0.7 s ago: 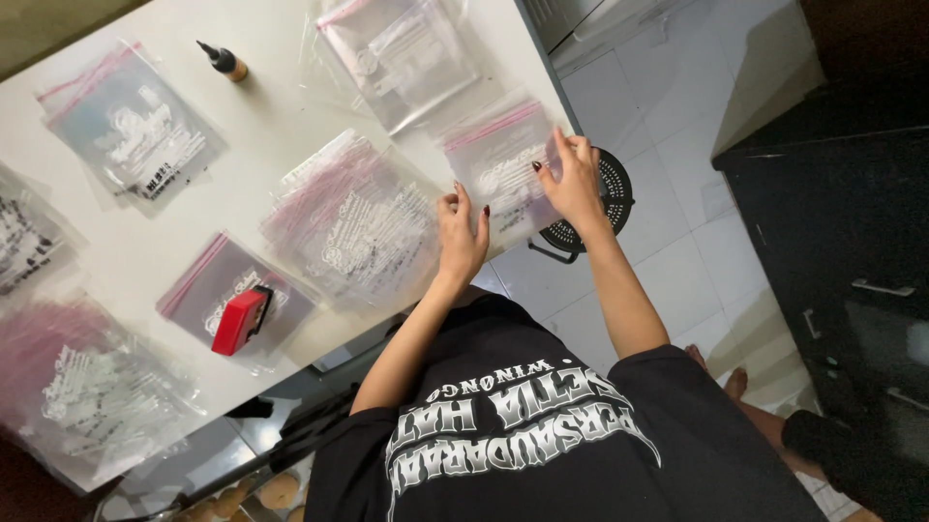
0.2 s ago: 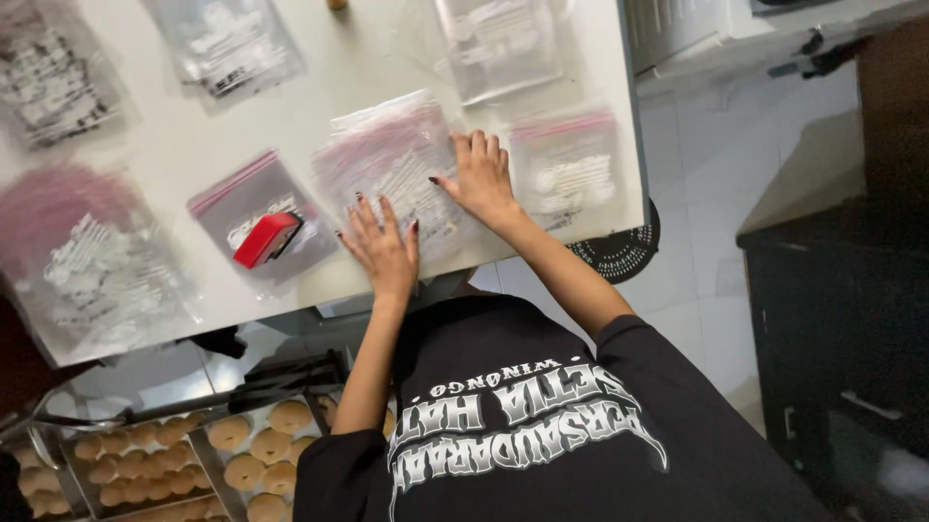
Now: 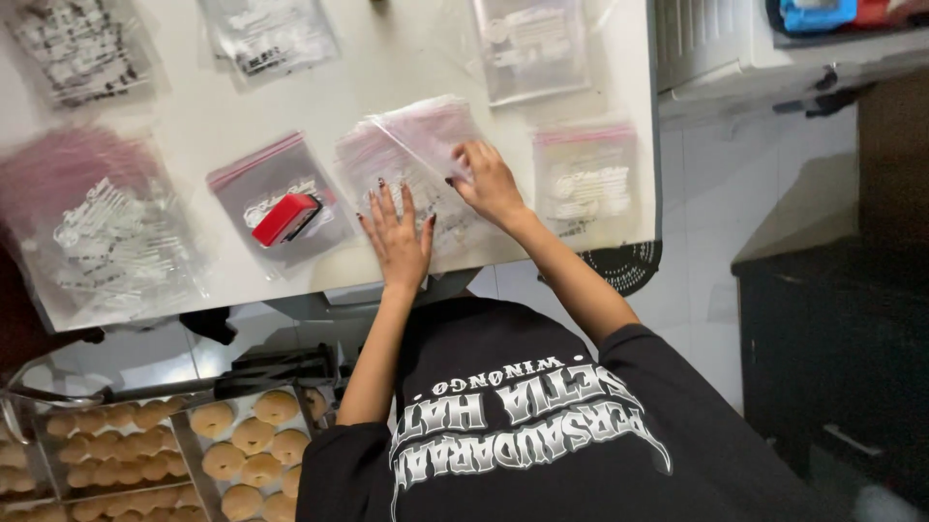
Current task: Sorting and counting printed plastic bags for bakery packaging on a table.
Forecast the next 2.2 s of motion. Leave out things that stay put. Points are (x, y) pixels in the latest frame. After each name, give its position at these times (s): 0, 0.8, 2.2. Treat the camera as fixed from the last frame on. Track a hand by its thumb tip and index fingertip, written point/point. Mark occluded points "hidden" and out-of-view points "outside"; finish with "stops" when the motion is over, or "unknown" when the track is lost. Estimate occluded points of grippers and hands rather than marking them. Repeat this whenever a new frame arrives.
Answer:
clear plastic bag: (421, 167) (468, 177) (505, 161)
left hand: (430, 219)/(402, 186) (380, 212)/(329, 185) (385, 186)/(316, 165)
right hand: (447, 183)/(458, 150) (494, 173)/(491, 167) (525, 137)/(524, 137)

